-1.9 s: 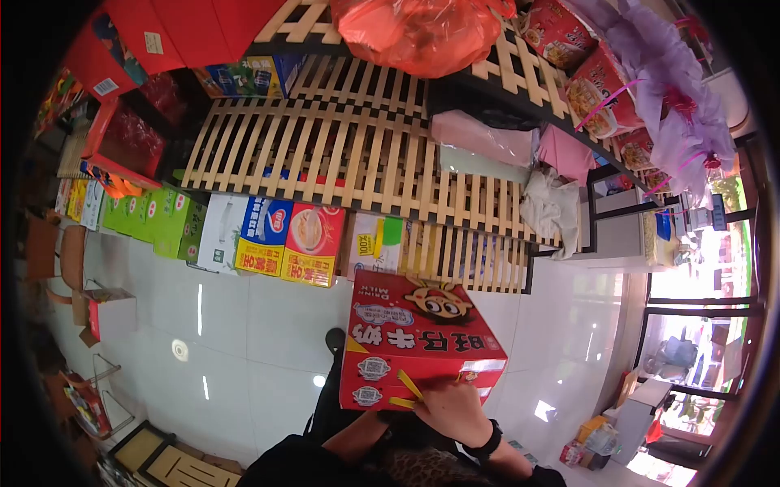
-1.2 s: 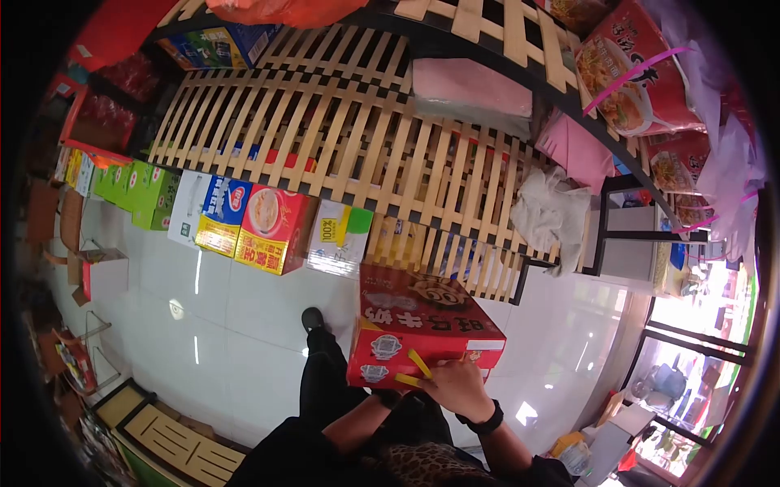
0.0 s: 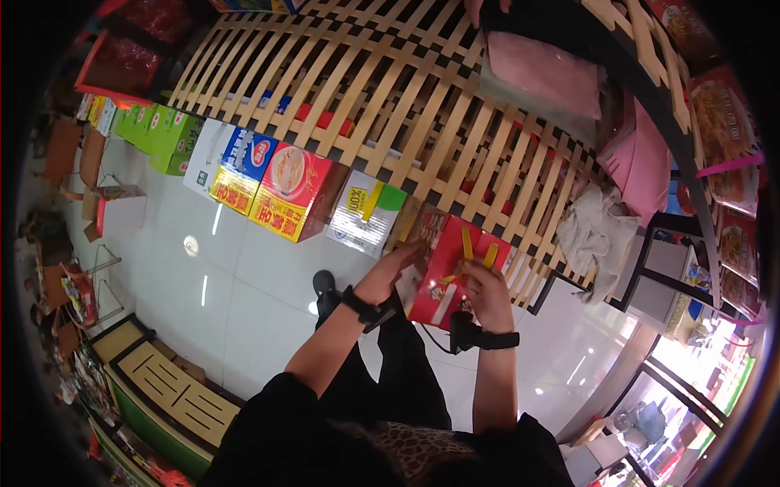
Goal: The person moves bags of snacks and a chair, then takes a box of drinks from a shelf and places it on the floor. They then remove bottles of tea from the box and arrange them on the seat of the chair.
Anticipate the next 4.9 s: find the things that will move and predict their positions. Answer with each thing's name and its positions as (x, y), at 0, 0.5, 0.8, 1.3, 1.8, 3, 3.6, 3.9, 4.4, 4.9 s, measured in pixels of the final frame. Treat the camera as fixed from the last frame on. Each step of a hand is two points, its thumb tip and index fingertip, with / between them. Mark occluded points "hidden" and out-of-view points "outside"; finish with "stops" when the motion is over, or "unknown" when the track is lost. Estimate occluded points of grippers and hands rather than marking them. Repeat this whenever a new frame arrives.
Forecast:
red milk carton with yellow handle: (441, 268) (421, 254) (422, 255) (437, 243) (416, 235) (412, 247) stops
red milk carton with yellow handle: (480, 270) (463, 272) (475, 279) (479, 269) (452, 256) (451, 269) stops
white cleaning cloth: (597, 237) (597, 237) (597, 237) (597, 237) (597, 237) (647, 313) (632, 277) (628, 276) (626, 288) (626, 288)
left hand: (414, 254)/(425, 250) (389, 259)/(423, 260) (390, 262)/(418, 262) (440, 277)/(416, 230) (424, 276)/(402, 228) (357, 303)/(324, 267) (333, 318)/(298, 289) (292, 333)/(256, 311) (192, 372)/(173, 361) (146, 370)/(144, 360)
right hand: (472, 264)/(467, 259) (475, 255)/(484, 250) (489, 253)/(517, 253) (465, 266)/(496, 263) (437, 255)/(475, 247) (657, 332)/(668, 336) (624, 289)/(642, 295) (607, 298)/(616, 293) (491, 360)/(498, 342) (158, 314)/(164, 301)

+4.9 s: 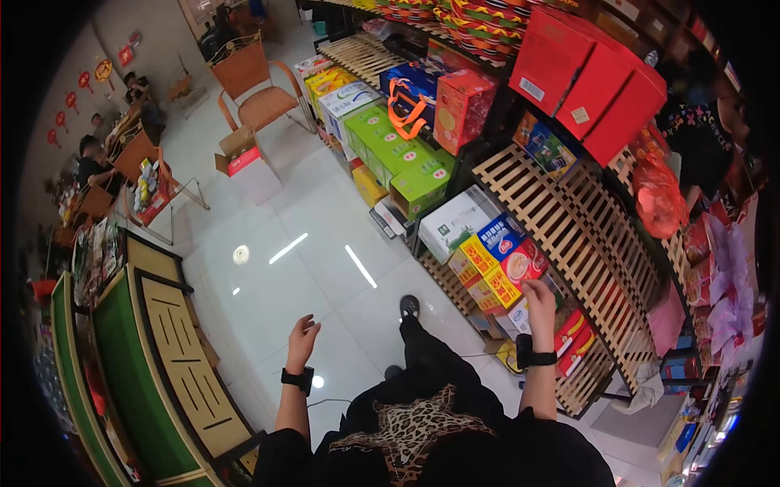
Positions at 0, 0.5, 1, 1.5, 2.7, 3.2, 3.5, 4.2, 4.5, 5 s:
open red box with cellophane: (463, 110) (463, 110) (465, 104) (441, 110) (283, 113) (295, 116) (301, 111) (420, 257) (480, 366) (569, 445)
blue gift box with orange handles: (412, 95) (412, 95) (412, 95) (412, 95) (425, 89) (420, 90) (401, 109) (447, 375) (487, 460) (564, 483)
left hand: (318, 323)/(311, 314) (350, 159)/(345, 154) (430, 86)/(426, 73) (399, 115)/(399, 83) (233, 125)/(242, 131) (238, 125)/(249, 132) (248, 117)/(259, 125) (337, 198)/(347, 214) (426, 304)/(433, 319) (557, 427)/(556, 419)
right hand: (526, 287)/(524, 284) (465, 135)/(473, 132) (437, 94)/(442, 97) (375, 123)/(386, 123) (434, 109)/(440, 125) (415, 114)/(419, 117) (400, 142)/(404, 143) (386, 417)/(401, 414) (428, 473)/(439, 468) (532, 482)/(534, 471)

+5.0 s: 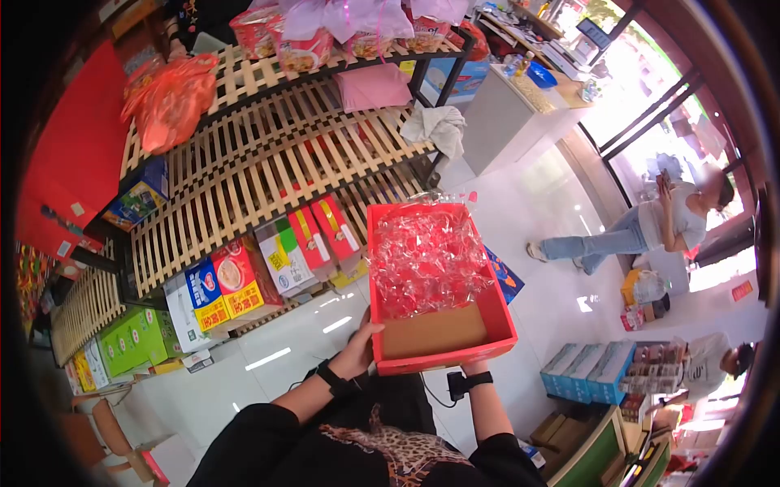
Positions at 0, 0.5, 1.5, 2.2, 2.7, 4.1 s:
open red box with cellophane: (436, 285) (411, 219) (392, 203) (393, 208) (393, 208) hidden
blue gift box with orange handles: (503, 278) (456, 232) (408, 245) (408, 245) (408, 245) hidden
left hand: (380, 327)/(383, 307) (389, 254)/(382, 248) (360, 237)/(360, 236) (371, 293)/(369, 293) outside outside
right hand: (477, 327)/(466, 317) (420, 279)/(412, 275) (440, 206)/(438, 212) (426, 243)/(431, 231) (278, 376)/(277, 360) (105, 438)/(113, 440)

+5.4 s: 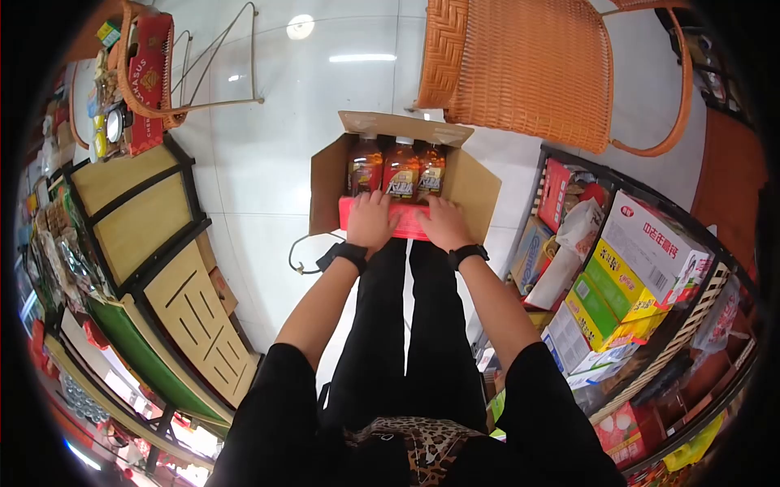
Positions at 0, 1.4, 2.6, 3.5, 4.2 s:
iced tea bottle with white cap: (430, 172) (423, 199) (659, 409) (686, 427) (726, 307)
left hand: (400, 214)/(386, 203) (405, 196)/(414, 182) outside/(683, 469) unknown
right hand: (418, 207)/(428, 200) (417, 203)/(434, 173) unknown

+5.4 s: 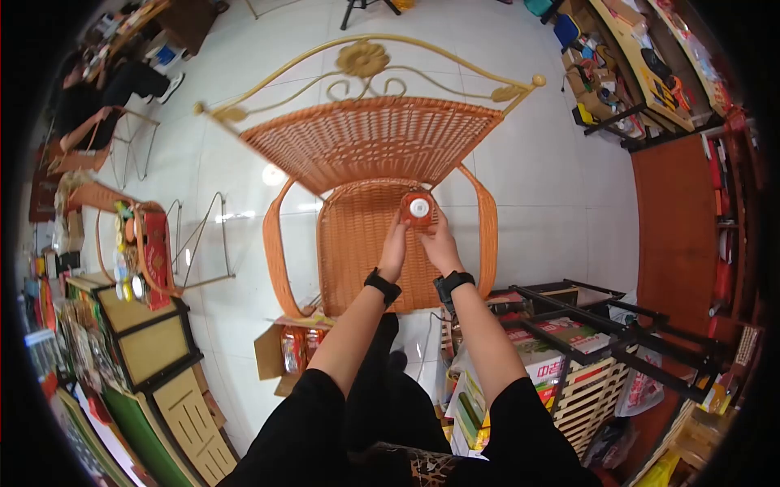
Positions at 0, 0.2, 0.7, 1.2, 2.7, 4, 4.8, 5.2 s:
iced tea bottle with white cap: (290, 351) (290, 351) (290, 351) (292, 341) (414, 271) (418, 239) stops
iced tea bottle with white cap: (313, 344) (313, 344) (313, 344) (313, 344) (313, 344) (313, 344) (313, 340) (314, 364)
left hand: (406, 224)/(401, 213) (370, 312)/(369, 294) (300, 411)/(308, 405) (291, 348)/(285, 341) (403, 286)/(395, 261) (292, 357)/(298, 357) (310, 349)/(300, 339) (315, 375)/(302, 359)
right hand: (420, 234)/(436, 207) (414, 298)/(432, 276) (334, 404)/(335, 396) (295, 335)/(299, 336) (403, 281)/(423, 269) (304, 348)/(305, 352) (303, 346)/(308, 335) (307, 375)/(313, 365)

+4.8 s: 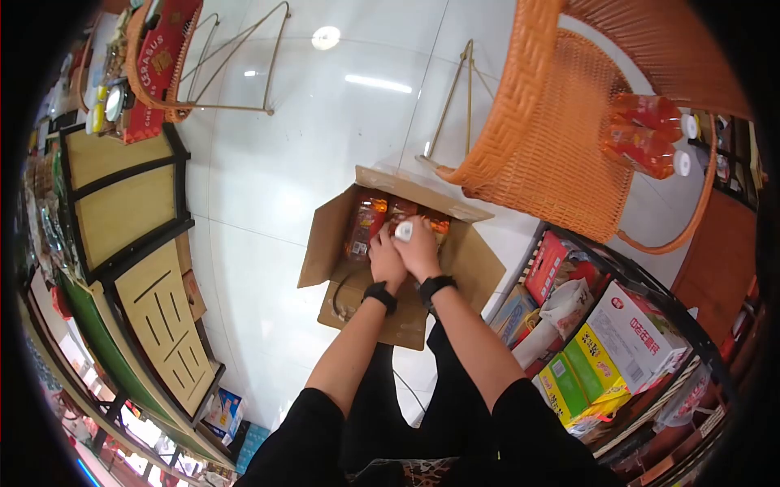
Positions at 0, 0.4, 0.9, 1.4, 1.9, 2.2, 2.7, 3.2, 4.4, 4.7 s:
iced tea bottle with white cap: (402, 228) (418, 275) (639, 251) (636, 192) stops
iced tea bottle with white cap: (436, 229) (436, 229) (436, 229) (436, 229) (436, 229) (425, 235) (411, 236) (423, 281) (657, 98) (671, 100)
left hand: (403, 244)/(387, 223) (423, 296)/(410, 263) (638, 281)/(652, 226) (627, 215)/(620, 177) (415, 269)/(408, 268) (416, 253)/(409, 243) (416, 259)/(395, 235) (426, 302)/(401, 262) (654, 131)/(636, 93) (602, 213)/(594, 189)
right hand: (397, 236)/(409, 218) (418, 299)/(439, 281) (663, 268)/(674, 272) (667, 197)/(676, 207) (440, 274)/(436, 272) (426, 228)/(428, 223) (411, 212)/(434, 202) (422, 295)/(438, 276) (665, 97)/(673, 94) (667, 119)/(683, 108)

